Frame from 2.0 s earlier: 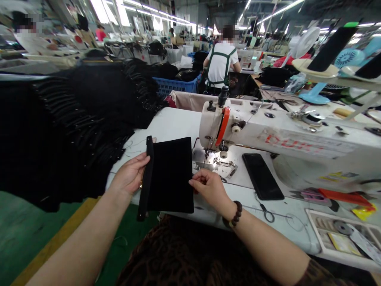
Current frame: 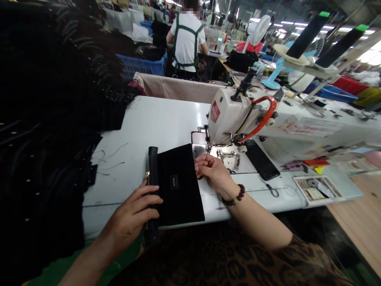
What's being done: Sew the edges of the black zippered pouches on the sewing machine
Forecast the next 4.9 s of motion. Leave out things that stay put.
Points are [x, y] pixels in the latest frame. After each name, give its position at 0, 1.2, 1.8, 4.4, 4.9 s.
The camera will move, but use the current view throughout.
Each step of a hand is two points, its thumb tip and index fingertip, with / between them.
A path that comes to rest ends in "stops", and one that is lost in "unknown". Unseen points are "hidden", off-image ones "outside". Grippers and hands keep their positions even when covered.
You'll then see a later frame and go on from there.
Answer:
black pouch with gold zipper: [174, 188] [175, 187] [168, 201] [164, 106] [164, 106]
left hand: [150, 208]/[158, 218] [146, 202]/[164, 201] [155, 184]/[150, 165] unknown
right hand: [195, 168]/[197, 162] [181, 182]/[173, 169] [177, 170]/[171, 159] unknown

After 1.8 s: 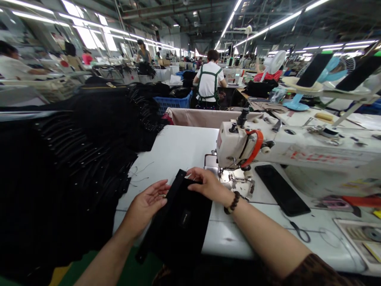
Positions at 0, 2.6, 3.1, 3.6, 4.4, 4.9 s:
black pouch with gold zipper: [179, 220] [183, 133] stops
black pouch with gold zipper: hidden hidden hidden outside [225, 269] [224, 265]

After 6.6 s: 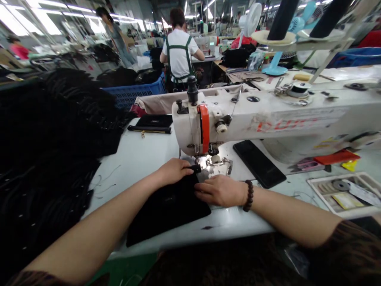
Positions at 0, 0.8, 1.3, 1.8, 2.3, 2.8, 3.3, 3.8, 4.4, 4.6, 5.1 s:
black pouch with gold zipper: [168, 206] [175, 177] [176, 178] [176, 179] [175, 178] [175, 177] [170, 176] stops
left hand: [193, 171]/[190, 176] [190, 151]/[192, 151] [195, 153]/[198, 151] [195, 153]/[197, 152] [194, 155]/[197, 151] [194, 152]/[196, 151] [194, 190]/[197, 171] [191, 185]/[197, 186] [189, 189]/[197, 187] [191, 191]/[198, 188] [195, 193]/[200, 190]
right hand: [201, 197]/[199, 196] [203, 176]/[200, 176] [202, 181]/[198, 179] [203, 179]/[199, 178] [202, 181]/[198, 180] [202, 179]/[198, 178] [204, 187]/[199, 184] [205, 188]/[210, 187] [206, 194]/[209, 194] [208, 194]/[211, 196] [211, 196]/[215, 198]

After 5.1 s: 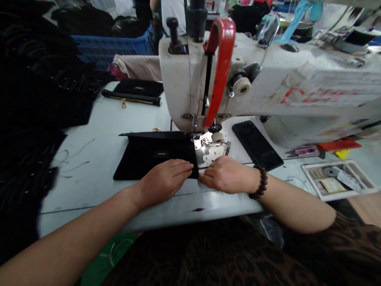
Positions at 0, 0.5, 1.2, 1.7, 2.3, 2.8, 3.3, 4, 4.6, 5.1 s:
black pouch with gold zipper: [157, 156] [157, 155] [156, 145] [156, 137] [155, 138] [156, 133] [156, 129] [156, 128] [154, 132] [165, 178]
left hand: [186, 176]/[193, 173] [188, 177]/[192, 173] [183, 166]/[190, 164] [179, 159]/[190, 157] [180, 159]/[189, 158] [181, 156]/[189, 153] [181, 148]/[188, 145] [180, 144]/[187, 142] [182, 143]/[187, 142] [167, 191]/[174, 171]
right hand: [204, 179]/[208, 180] [203, 181]/[207, 180] [196, 176]/[196, 167] [223, 167]/[210, 154] [198, 157]/[197, 155] [197, 162]/[194, 156] [196, 160]/[193, 152] [195, 161]/[193, 152] [196, 160]/[193, 153] [196, 167]/[191, 158]

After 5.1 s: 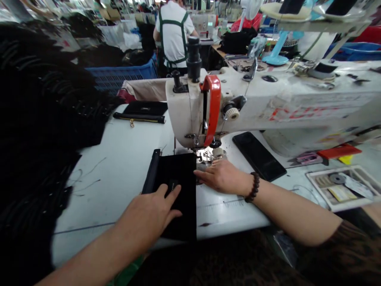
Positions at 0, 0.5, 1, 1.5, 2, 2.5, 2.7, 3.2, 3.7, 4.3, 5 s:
black pouch with gold zipper: [171, 193] [179, 197] [178, 195] [180, 198] [180, 199] [179, 199] [178, 196] [177, 180] [174, 161] [174, 150] [173, 141]
left hand: [174, 206]/[179, 185] [183, 215]/[187, 194] [187, 231]/[199, 211] [188, 238]/[202, 224] [194, 244]/[203, 229] [189, 256]/[206, 236] [193, 247]/[204, 233] [192, 220]/[201, 210] [186, 191]/[195, 186] [183, 175]/[192, 171] [183, 164]/[191, 161]
right hand: [200, 180]/[195, 172] [201, 181]/[197, 173] [217, 241]/[216, 229] [216, 241]/[213, 241] [218, 241]/[220, 248] [216, 241]/[216, 250] [213, 240]/[215, 249] [212, 218]/[204, 213] [206, 201]/[198, 187] [201, 188]/[196, 171] [200, 179]/[196, 163]

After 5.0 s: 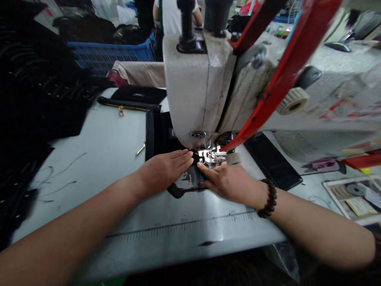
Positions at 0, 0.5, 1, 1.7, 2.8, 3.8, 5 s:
black pouch with gold zipper: [171, 136] [168, 130] [153, 144] [147, 177] [155, 194] [156, 172] [158, 149]
left hand: [182, 166]/[192, 162] [181, 157]/[190, 155] [185, 167]/[192, 159] [178, 197]/[183, 188] [194, 215]/[202, 203] [187, 191]/[198, 181] [181, 160]/[193, 157]
right hand: [201, 184]/[198, 164] [202, 184]/[197, 165] [203, 183]/[199, 166] [199, 179]/[192, 166] [212, 209]/[209, 205] [209, 189]/[207, 186] [204, 170]/[208, 161]

